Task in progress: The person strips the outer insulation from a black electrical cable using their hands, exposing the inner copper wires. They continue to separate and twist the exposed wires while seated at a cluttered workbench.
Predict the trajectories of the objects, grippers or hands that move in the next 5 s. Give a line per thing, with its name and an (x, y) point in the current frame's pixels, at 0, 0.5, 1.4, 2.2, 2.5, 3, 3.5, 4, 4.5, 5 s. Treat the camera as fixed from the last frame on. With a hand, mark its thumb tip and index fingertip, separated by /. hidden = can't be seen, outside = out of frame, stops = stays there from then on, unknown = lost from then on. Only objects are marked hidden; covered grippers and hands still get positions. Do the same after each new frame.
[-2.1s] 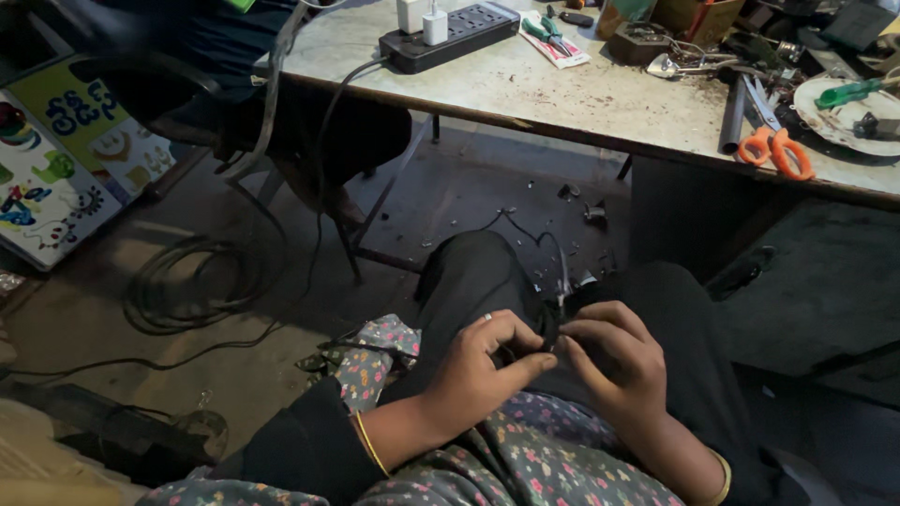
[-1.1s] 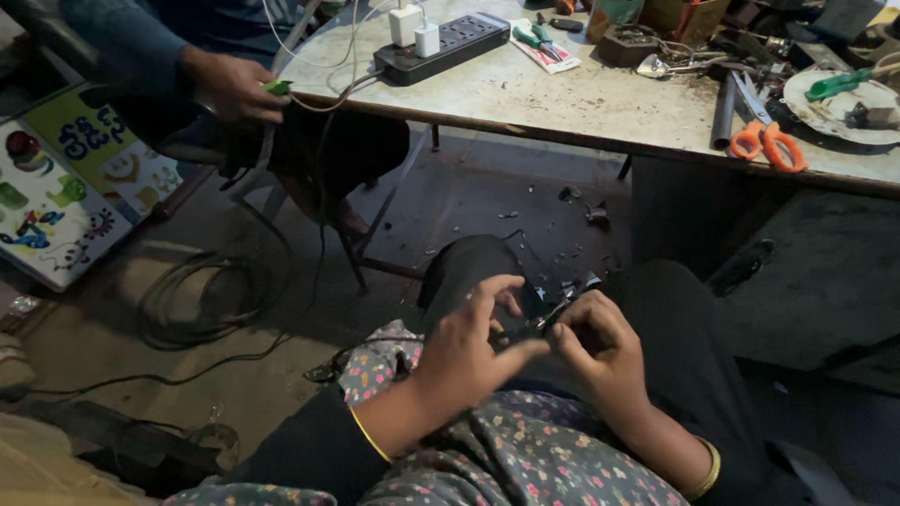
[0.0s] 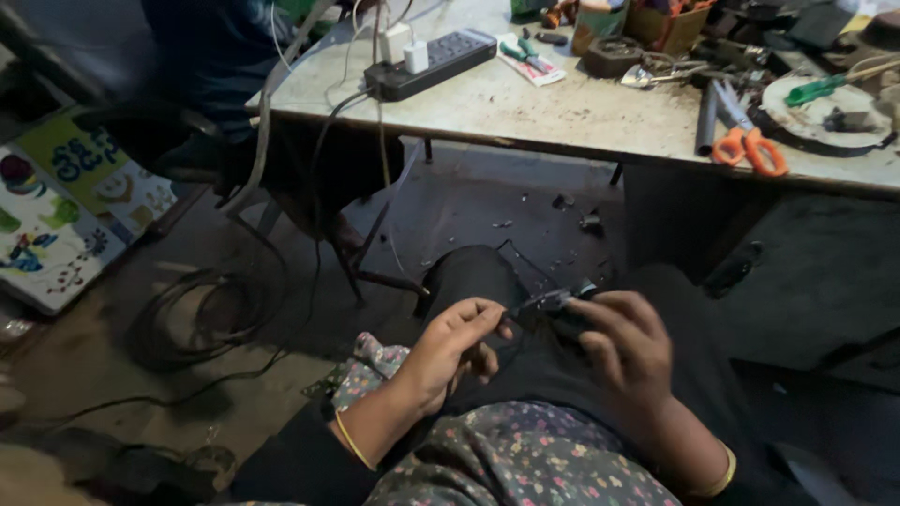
black electrical cable: (537, 302) (548, 352) (544, 340) (525, 356) (531, 335) (529, 322) (529, 332) (525, 346) (533, 343) (531, 340)
left hand: (491, 310)/(504, 318) (522, 366)/(538, 351) (529, 337)/(526, 333) (527, 340)/(531, 358) (522, 342)/(518, 353) (517, 329)/(519, 331) (521, 353)/(518, 352) (514, 373)/(508, 357) (522, 368)/(514, 365) (506, 350)/(506, 348)
right hand: (581, 326)/(578, 298) (552, 348)/(545, 368) (557, 359)/(556, 342) (538, 379)/(521, 361) (533, 388)/(523, 367) (554, 344)/(550, 343) (535, 359)/(534, 358) (532, 376)/(538, 378) (534, 379)/(548, 376) (527, 380)/(538, 378)

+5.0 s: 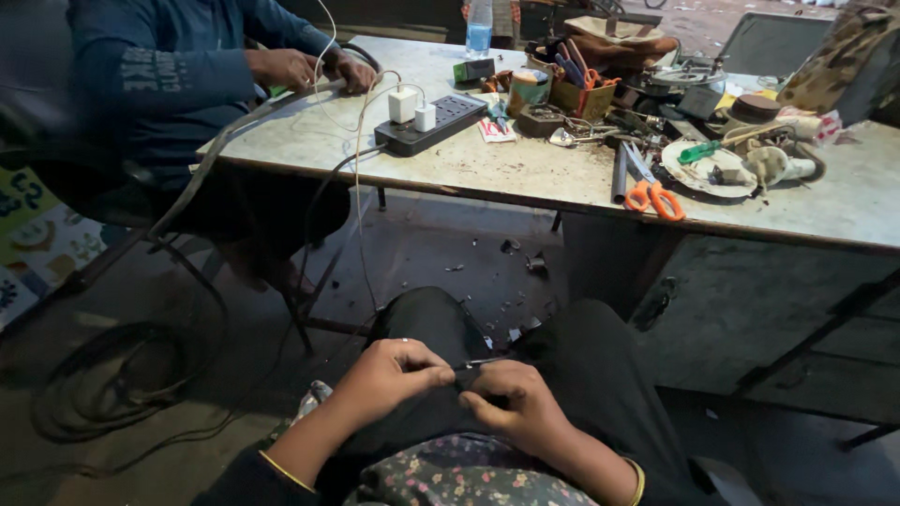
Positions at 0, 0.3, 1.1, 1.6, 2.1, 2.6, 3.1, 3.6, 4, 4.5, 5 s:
black electrical cable: (467, 367) (467, 362) (474, 378) (460, 344) (475, 373) (475, 372) (472, 357) (475, 365) (459, 340) (471, 355) (480, 378)
left hand: (444, 378)/(445, 377) (449, 363)/(443, 369) (466, 390)/(474, 363) (428, 378)/(434, 347) (454, 401)/(456, 372) (460, 387)/(461, 363) (439, 347)/(452, 356) (456, 365)/(472, 373) (443, 354)/(455, 346) (455, 380)/(460, 358) (457, 411)/(472, 391)
right hand: (463, 404)/(474, 402) (466, 401)/(479, 397) (473, 377)/(465, 379) (511, 391)/(498, 338) (488, 386)/(480, 351) (488, 384)/(485, 368) (505, 398)/(497, 382) (505, 386)/(494, 371) (496, 391)/(475, 353) (486, 386)/(471, 365) (505, 386)/(483, 349)

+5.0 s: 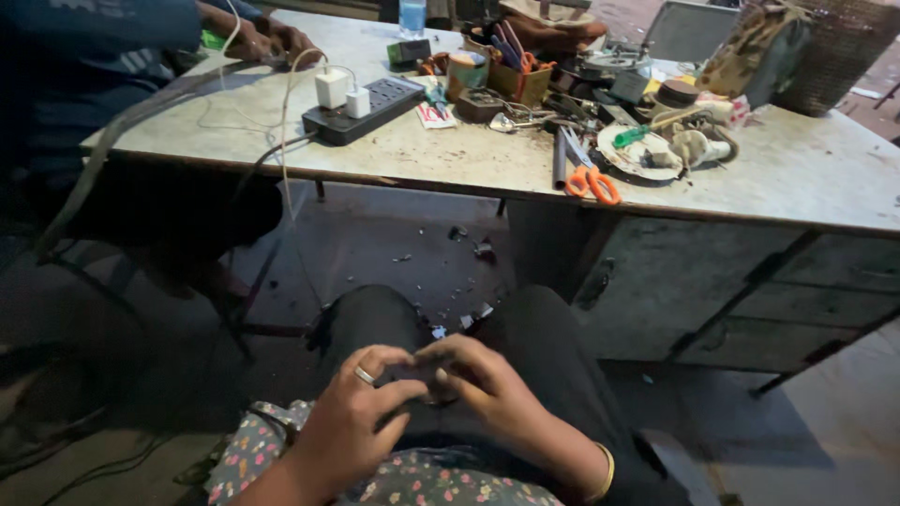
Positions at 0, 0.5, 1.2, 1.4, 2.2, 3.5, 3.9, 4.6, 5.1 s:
black electrical cable: (422, 377) (411, 391) (417, 359) (411, 361) (392, 324) (421, 382) (418, 392) (430, 370) (362, 344)
left hand: (400, 413)/(415, 391) (397, 398)/(403, 367) (418, 395)/(404, 366) (406, 384)/(402, 364) (370, 322)/(382, 325) (412, 400)/(421, 389) (401, 419)/(411, 370) (392, 376)/(390, 369) (325, 337)/(340, 346)
right hand: (448, 383)/(423, 346) (424, 395)/(406, 379) (441, 353)/(436, 346) (438, 365)/(433, 358) (431, 379)/(393, 354) (440, 376)/(414, 379) (435, 403)/(423, 393) (456, 381)/(459, 366) (441, 398)/(418, 360)

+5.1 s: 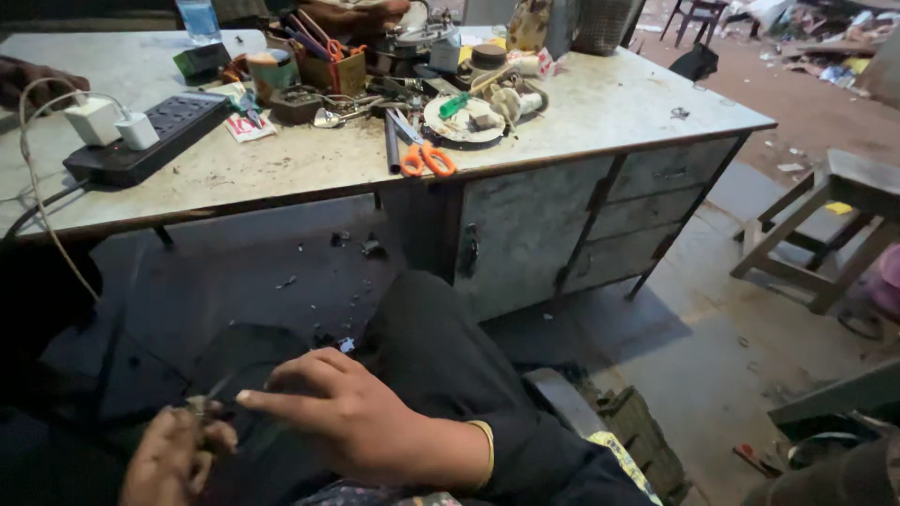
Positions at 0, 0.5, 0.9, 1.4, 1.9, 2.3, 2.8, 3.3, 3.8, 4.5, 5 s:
black electrical cable: (214, 401) (240, 429) (225, 356) (229, 350) (251, 342) (238, 345) (238, 367) (208, 361) (267, 355) (224, 345) (245, 315)
short pale wire pieces: hidden (246, 386) (215, 318) (228, 319) (256, 341) (234, 319) (233, 338) (189, 325) (256, 350) (281, 326) (300, 344)
left hand: (181, 405)/(207, 407) (218, 388)/(255, 380) (188, 328)/(222, 320) (177, 333)/(234, 313) (226, 349)/(260, 309) (169, 359)/(227, 298) (167, 381)/(224, 295) (90, 395)/(167, 308) (178, 388)/(240, 307) (202, 325)/(213, 287) (190, 295)/(259, 275)
right hand: (299, 431)/(253, 403) (265, 485)/(241, 470) (273, 458)/(235, 407) (251, 498)/(245, 379) outside/(281, 385) outside/(278, 409) (307, 448)/(325, 432) (293, 475)/(262, 447) (313, 480)/(287, 427) (326, 439)/(335, 424) (382, 317)/(373, 272)

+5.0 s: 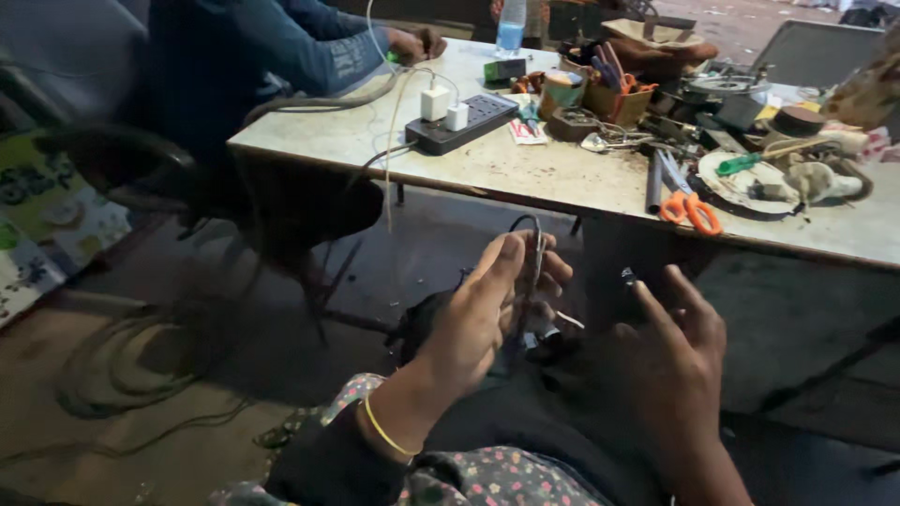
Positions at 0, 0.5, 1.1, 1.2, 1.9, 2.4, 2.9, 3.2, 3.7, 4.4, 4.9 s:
black electrical cable: (532, 274) (583, 302) (583, 314) (581, 315) (572, 311) (581, 304) (562, 297) (580, 306) (595, 316) (589, 314) (517, 243)
short pale wire pieces: (568, 319) (603, 334) (602, 371) (607, 350) (587, 347) (591, 341) (573, 335) (592, 359) (616, 335) (652, 321) (704, 262)
left hand: (507, 240)/(549, 245) (575, 305)/(593, 296) (574, 304)/(595, 299) (571, 300)/(592, 297) (573, 306)/(584, 288) (587, 345)/(582, 258) (567, 336)/(574, 252) (576, 353)/(583, 270) (580, 367)/(592, 290) (563, 328)/(583, 296) (488, 260)/(512, 236)
right hand: (619, 329)/(636, 283) (639, 330)/(669, 317) (629, 309)/(645, 297) (631, 315)/(664, 304) (619, 318)/(625, 278) (594, 358)/(590, 325) (535, 383)/(527, 366) (606, 336)/(566, 316) (630, 346)/(620, 334) (689, 322)/(659, 304) (750, 254)/(768, 235)

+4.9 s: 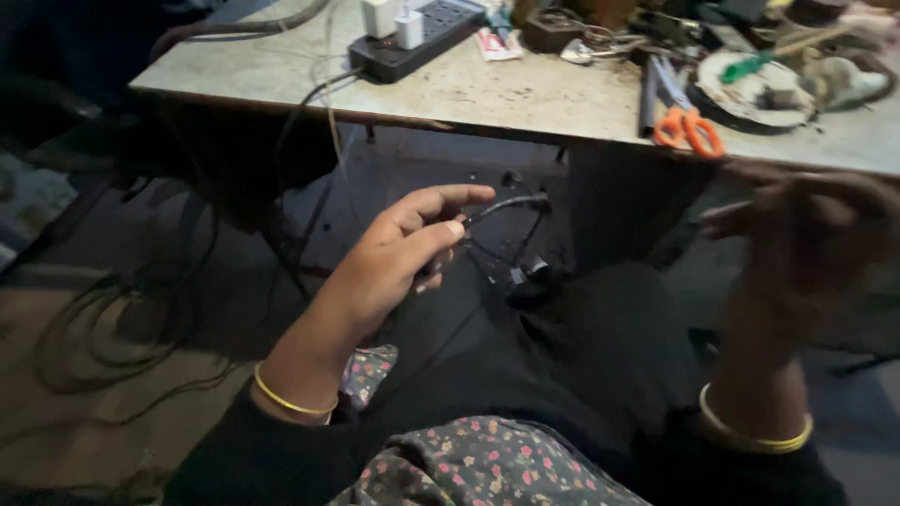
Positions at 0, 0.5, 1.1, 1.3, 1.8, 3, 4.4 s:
black electrical cable: (492, 209) (468, 231) (488, 271) (499, 284) (509, 276) (516, 304) (519, 302)
left hand: (457, 234)/(486, 200) (436, 235)/(451, 222) (455, 252)/(481, 256) (466, 258)/(499, 265) (474, 277)/(489, 278) (501, 298)/(499, 292) (507, 303)/(501, 293)
right hand: (771, 208)/(795, 184) (569, 163)/(598, 120) (531, 268)/(525, 267) (543, 278)/(534, 301) (563, 263)/(531, 285) (534, 303)/(533, 320) (545, 288)/(523, 294)

